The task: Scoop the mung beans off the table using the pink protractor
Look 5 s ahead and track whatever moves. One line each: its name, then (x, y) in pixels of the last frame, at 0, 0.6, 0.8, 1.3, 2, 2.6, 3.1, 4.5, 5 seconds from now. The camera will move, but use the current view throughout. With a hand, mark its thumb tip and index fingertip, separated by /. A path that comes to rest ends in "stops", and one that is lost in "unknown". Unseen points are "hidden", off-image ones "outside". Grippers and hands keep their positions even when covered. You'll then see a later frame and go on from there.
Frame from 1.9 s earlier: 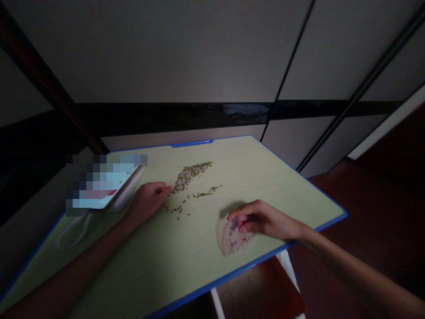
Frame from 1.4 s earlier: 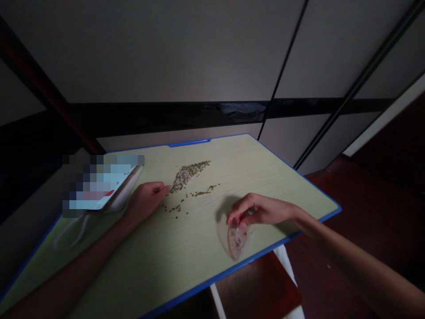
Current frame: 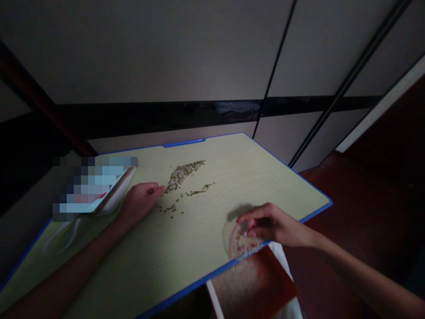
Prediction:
pink protractor: (244, 240) (238, 218) (235, 195) (214, 178) (189, 189) (187, 198) (188, 200) (159, 231) (212, 199)
batch of green mung beans: (195, 192) (195, 192) (195, 192) (195, 192) (192, 199) (190, 208) (191, 212) (175, 241) (188, 235)
right hand: (247, 237)/(237, 231) (245, 218)/(236, 210) (238, 198)/(235, 190) (219, 179)/(220, 175) (193, 187)/(192, 182) (191, 196)/(186, 190) (191, 199)/(186, 193) (169, 229)/(158, 221) (217, 202)/(224, 195)

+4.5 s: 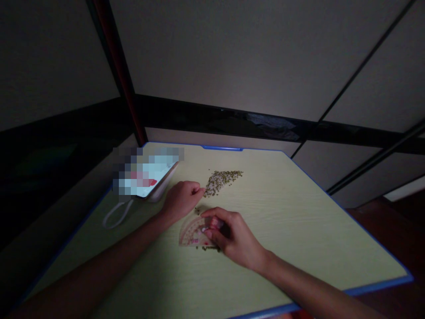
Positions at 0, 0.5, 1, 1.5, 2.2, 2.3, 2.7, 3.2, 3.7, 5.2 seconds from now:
pink protractor: (199, 233) (255, 216) (243, 237) (224, 249) (200, 252) (199, 238) (187, 253) (185, 285) (184, 306) (217, 228)
batch of green mung beans: (209, 248) (224, 247) (225, 248) (214, 256) (193, 275) (193, 274) (191, 278) (188, 311) outside hidden
right hand: (208, 234)/(200, 222) (262, 221)/(269, 216) (248, 236)/(259, 235) (229, 244)/(240, 239) (206, 250)/(212, 242) (207, 239)/(209, 234) (193, 250)/(191, 235) (190, 280)/(187, 269) (189, 301)/(186, 285) (225, 226)/(222, 214)

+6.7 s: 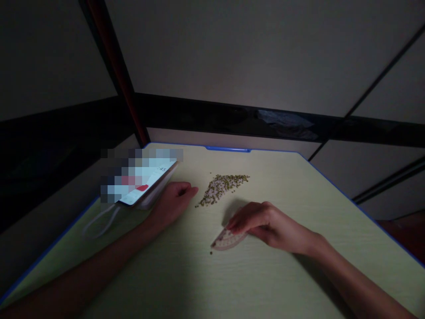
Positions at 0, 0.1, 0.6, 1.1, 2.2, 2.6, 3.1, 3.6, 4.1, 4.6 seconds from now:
pink protractor: (230, 237) (232, 234) (249, 233) (264, 224) (261, 226) (258, 231) (255, 231) (255, 232) (252, 233) (248, 229)
few loose mung beans: (214, 246) (217, 245) (227, 245) (232, 245) (232, 245) (233, 246) (233, 247) stops
right hand: (240, 229)/(226, 241) (243, 227)/(230, 238) (256, 226)/(247, 233) (270, 222)/(264, 226) (266, 223)/(261, 226) (265, 229)/(261, 233) (262, 228)/(254, 230) (262, 230)/(255, 232) (259, 231)/(251, 235) (256, 227)/(252, 232)

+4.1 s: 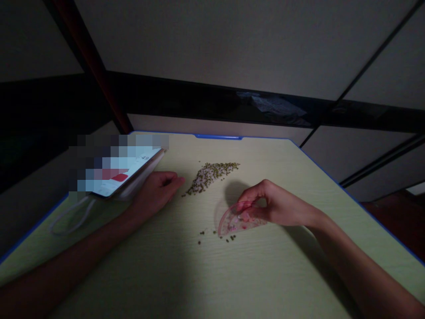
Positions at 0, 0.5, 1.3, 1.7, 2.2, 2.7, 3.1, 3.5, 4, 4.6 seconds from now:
pink protractor: (238, 220) (234, 216) (223, 220) (218, 220) (215, 228) (213, 254) (266, 228) (239, 247) (212, 276) (178, 270)
few loose mung beans: (220, 237) (219, 237) (218, 239) (217, 239) (217, 240) (219, 267) (224, 264) (224, 265) (202, 287) outside
right hand: (245, 217)/(237, 222) (242, 214)/(238, 219) (231, 216)/(223, 219) (227, 216)/(217, 218) (223, 222)/(212, 224) (223, 245)/(211, 245) (279, 235)/(274, 223) (253, 255)/(254, 250) (223, 269)/(229, 273) (194, 270)/(184, 254)

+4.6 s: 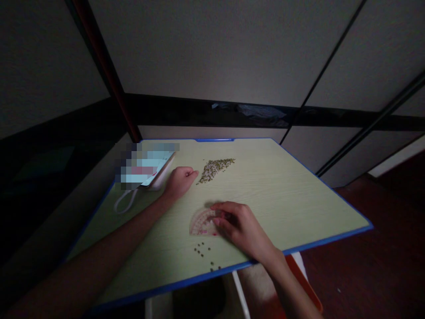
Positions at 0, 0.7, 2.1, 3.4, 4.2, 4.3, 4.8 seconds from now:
pink protractor: (206, 223) (203, 259) (229, 207) (257, 223) (272, 239) (272, 239) (276, 246)
few loose mung beans: (205, 253) (207, 274) hidden hidden hidden hidden hidden
right hand: (216, 221)/(207, 214) (209, 252)/(199, 241) (242, 202)/(246, 213) (260, 213)/(251, 211) (274, 229)/(268, 231) (274, 229)/(269, 234) (279, 238)/(270, 238)

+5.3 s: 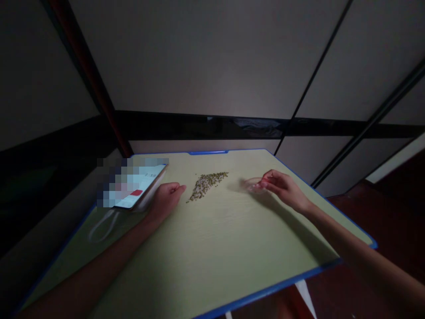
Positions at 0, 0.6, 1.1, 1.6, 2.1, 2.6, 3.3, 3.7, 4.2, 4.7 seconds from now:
pink protractor: (256, 185) (203, 167) (215, 178) (225, 168) (228, 182) (234, 191) (234, 191) (255, 182) (255, 187) (253, 183)
right hand: (260, 183)/(262, 184) (209, 168)/(200, 170) (218, 181)/(206, 184) (231, 168)/(223, 169) (236, 184)/(226, 183) (241, 194)/(232, 195) (240, 190)/(238, 192) (260, 181)/(255, 178) stops

